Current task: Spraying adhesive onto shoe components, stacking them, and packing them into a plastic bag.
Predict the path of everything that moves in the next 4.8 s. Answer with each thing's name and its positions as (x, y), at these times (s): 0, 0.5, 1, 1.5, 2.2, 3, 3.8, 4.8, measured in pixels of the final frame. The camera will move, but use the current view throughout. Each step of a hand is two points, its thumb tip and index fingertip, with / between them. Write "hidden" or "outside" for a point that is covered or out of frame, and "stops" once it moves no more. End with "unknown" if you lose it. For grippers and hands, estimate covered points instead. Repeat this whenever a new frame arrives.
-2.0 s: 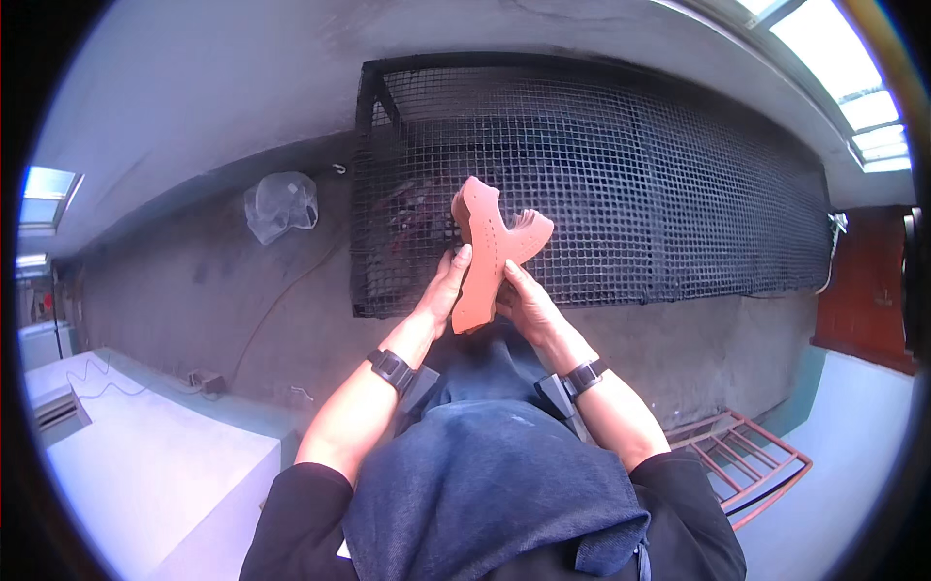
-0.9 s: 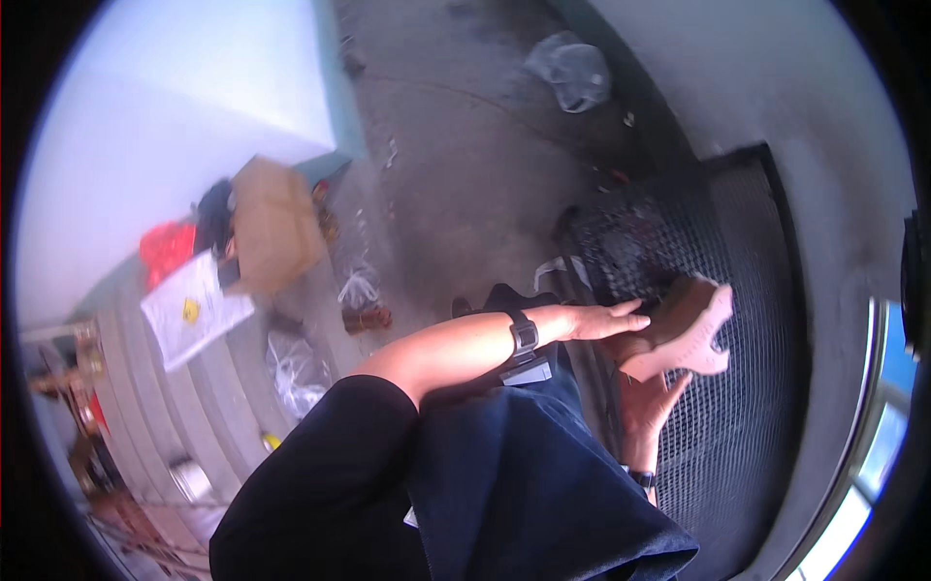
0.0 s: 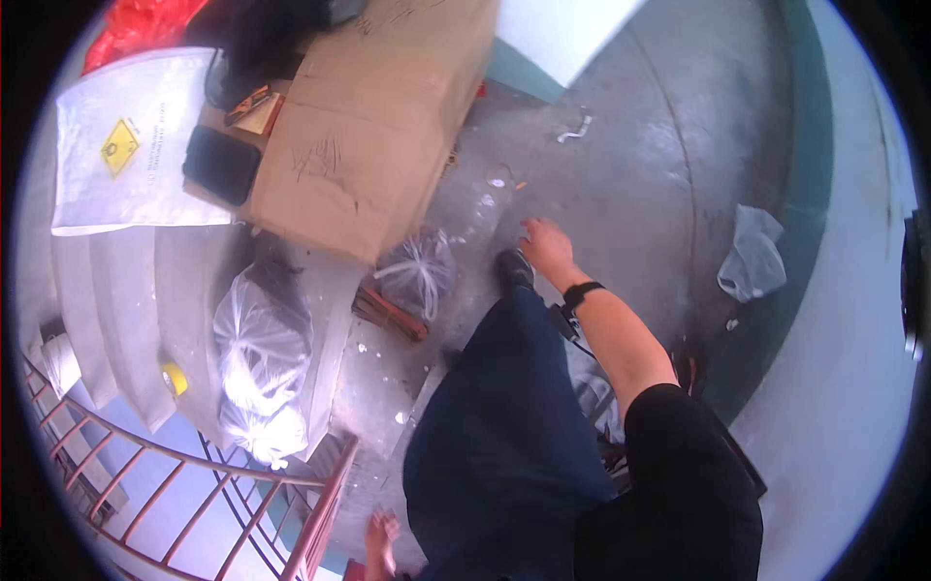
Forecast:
yellow rubber band: hidden hidden (544, 522) outside outside (616, 571) hidden hidden
left hand: (373, 505)/(378, 502) (429, 543)/(431, 538) (525, 525)/(550, 487) outside (663, 556)/(656, 530) (655, 570)/(650, 533) outside/(653, 550) unknown
right hand: (524, 243)/(526, 227) (498, 228)/(501, 225) (558, 535)/(555, 534) outside outside/(606, 566) (646, 570)/(639, 553) (637, 578)/(633, 552) outside

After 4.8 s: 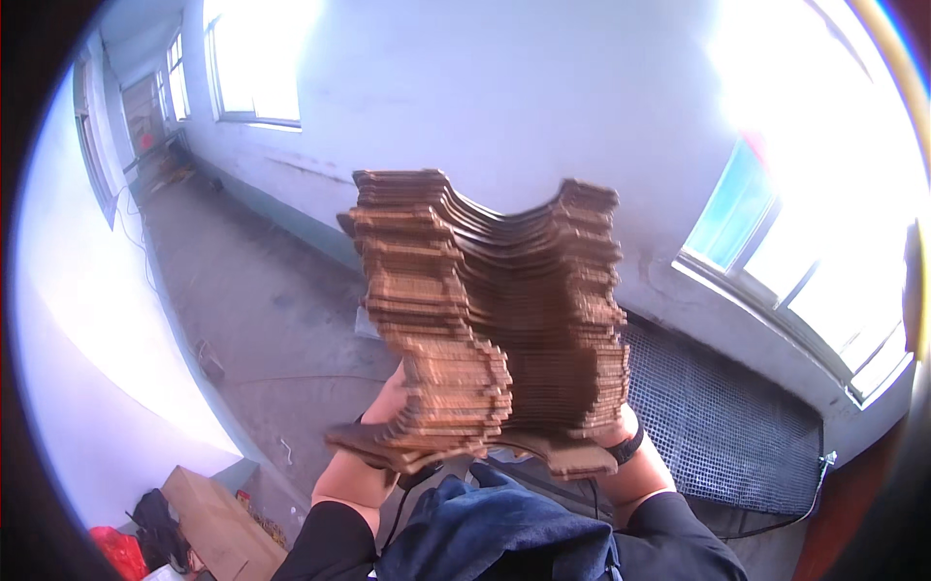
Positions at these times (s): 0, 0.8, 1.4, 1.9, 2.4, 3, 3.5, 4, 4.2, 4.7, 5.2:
thick stack of brown Y-shaped shoe pieces: (487, 320) (412, 425) outside outside outside hidden hidden hidden outside outside outside
yellow rubber band: hidden (490, 381) hidden hidden outside outside outside outside outside outside outside
left hand: (508, 404)/(499, 315) (384, 477)/(404, 439) outside/(376, 580) outside unknown
right hand: (540, 380)/(544, 332) (470, 344)/(449, 340) (421, 514)/(402, 521) outside outside outside (416, 576)/outside outside unknown

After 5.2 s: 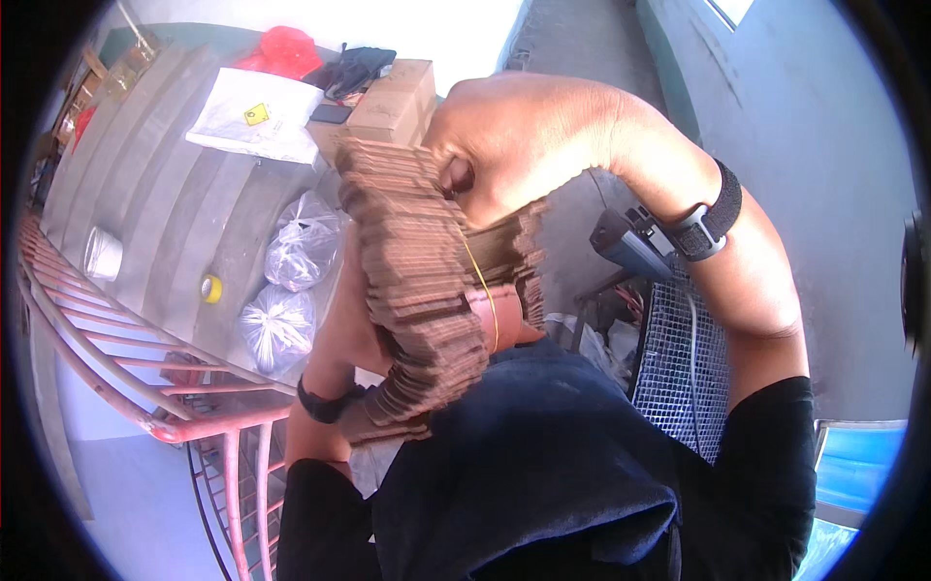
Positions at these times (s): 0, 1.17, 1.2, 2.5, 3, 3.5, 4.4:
thick stack of brown Y-shaped shoe pieces: (433, 276) (433, 289) (425, 293) (463, 316) (431, 295) (423, 222) (482, 282)
yellow rubber band: (483, 286) (444, 281) (433, 285) (469, 336) (436, 284) (439, 248) (467, 274)
left hand: (438, 346)/(380, 221) (419, 300)/(417, 262) (408, 297)/(413, 266) (443, 298)/(458, 274) (379, 285)/(416, 256) (365, 219)/(411, 183) (412, 302)/(421, 311)
right hand: (470, 181)/(447, 173) (499, 232)/(495, 221) (512, 222)/(510, 210) (500, 297)/(483, 278) (476, 273)/(485, 183) (426, 234)/(466, 165) (465, 240)/(467, 264)

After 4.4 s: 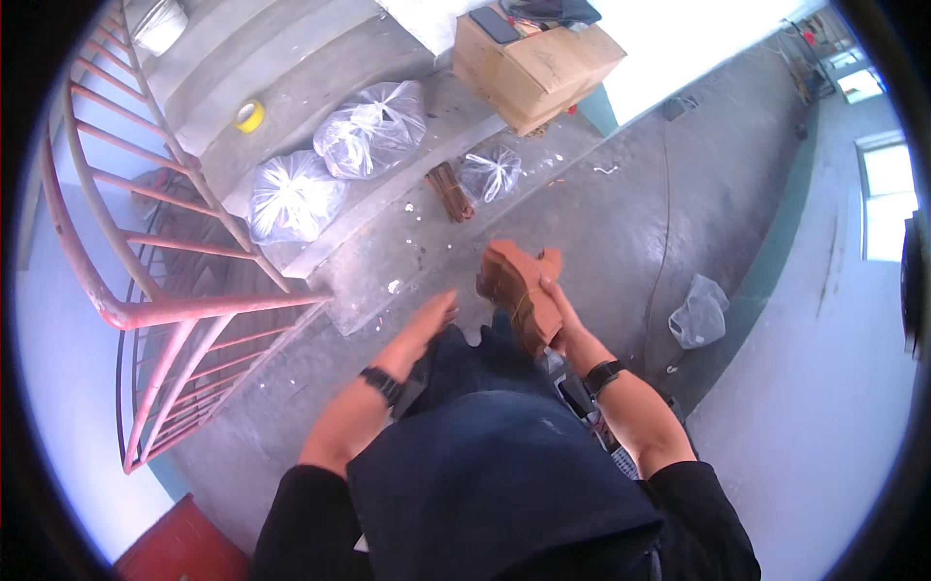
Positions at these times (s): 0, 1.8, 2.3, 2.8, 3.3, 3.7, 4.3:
thick stack of brown Y-shaped shoe pieces: (521, 295) hidden hidden (398, 237) stops
translucent plastic carrier bag: (698, 312) (698, 312) (698, 312) (698, 312) (740, 345) (769, 333) (749, 284)
left hand: (452, 292)/(451, 294) (543, 192)/(545, 186) (714, 227)/(715, 226) (705, 311)/(703, 315) (769, 318)/(758, 316) (811, 293)/(796, 284) (783, 334)/(762, 334)
right hand: (547, 277)/(526, 287) (668, 316)/(658, 318) (681, 350)/(673, 347) (659, 197)/(654, 189) (699, 288)/(684, 279) (749, 310)/(751, 330) (752, 263)/(742, 263)

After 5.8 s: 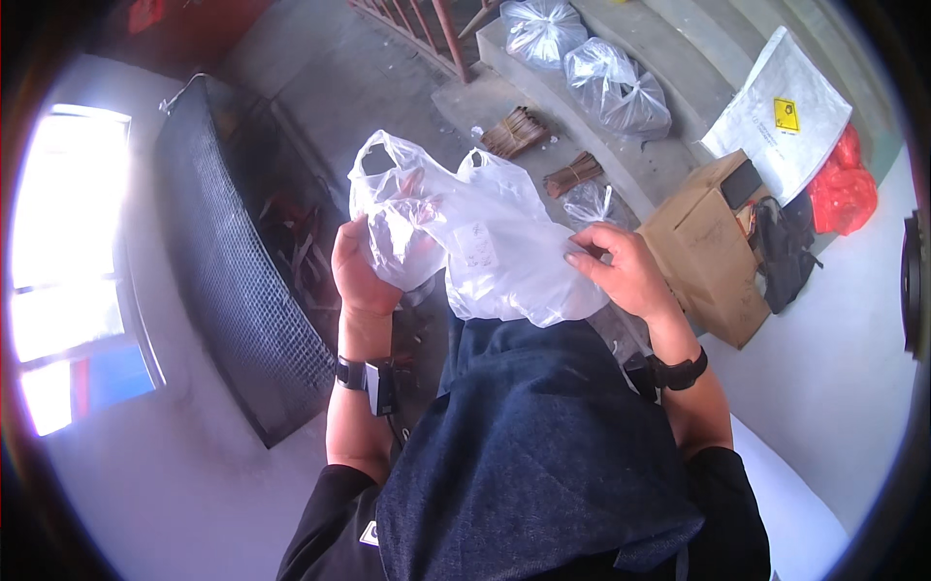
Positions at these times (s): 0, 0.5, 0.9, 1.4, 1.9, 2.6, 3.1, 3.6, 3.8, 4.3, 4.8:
translucent plastic carrier bag: (473, 240) (438, 173) (431, 158) (439, 139) (441, 154) (498, 218) (480, 191) (448, 180) (449, 181) (443, 164) (441, 168)
left hand: (358, 218)/(398, 187) (327, 139)/(367, 114) (322, 129)/(358, 106) (359, 125)/(379, 98) (420, 192)/(408, 154) (429, 196)/(428, 191) (376, 152)/(375, 147) (391, 144)/(402, 127) (397, 140)/(405, 125) (396, 150)/(405, 141) (405, 157)/(408, 148)
right hand: (571, 257)/(574, 245) (517, 189)/(522, 183) (508, 155)/(511, 147) (508, 120)/(526, 93) (498, 157)/(496, 155) (493, 252)/(485, 241) (572, 255)/(570, 250) (534, 207)/(529, 217) (534, 197)/(541, 212) (555, 193)/(573, 210) (582, 197)/(611, 189)

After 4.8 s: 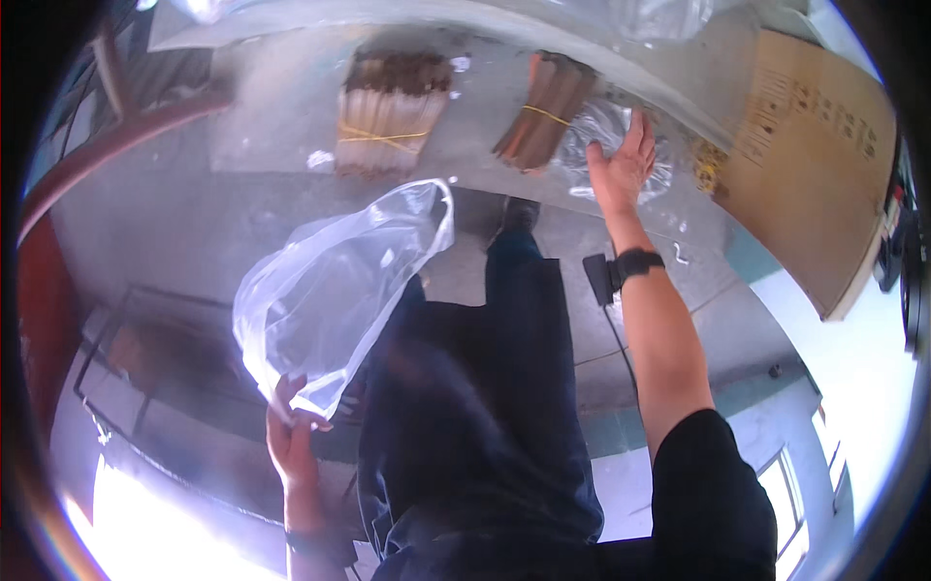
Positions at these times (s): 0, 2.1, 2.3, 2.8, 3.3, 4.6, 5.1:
thick stack of brown Y-shaped shoe pieces: (388, 116) (359, 229) (337, 260) (366, 307) (370, 294) hidden hidden
translucent plastic carrier bag: (337, 298) (356, 283) (344, 292) (369, 288) (359, 292) outside (527, 306)
thin banded bundle of brown shoe pieces: (544, 112) (557, 108) (495, 165) (383, 265) (377, 249) hidden hidden
left hand: (305, 418)/(284, 379) (336, 402)/(304, 340) (347, 404)/(306, 343) (350, 393)/(303, 345) (345, 403)/(297, 352) unknown
right hand: (583, 148)/(630, 111) (540, 108)/(586, 107) (489, 172)/(502, 152) (486, 264)/(499, 242) (633, 166)/(648, 143) (513, 348)/(516, 283) (679, 268)/(668, 240)

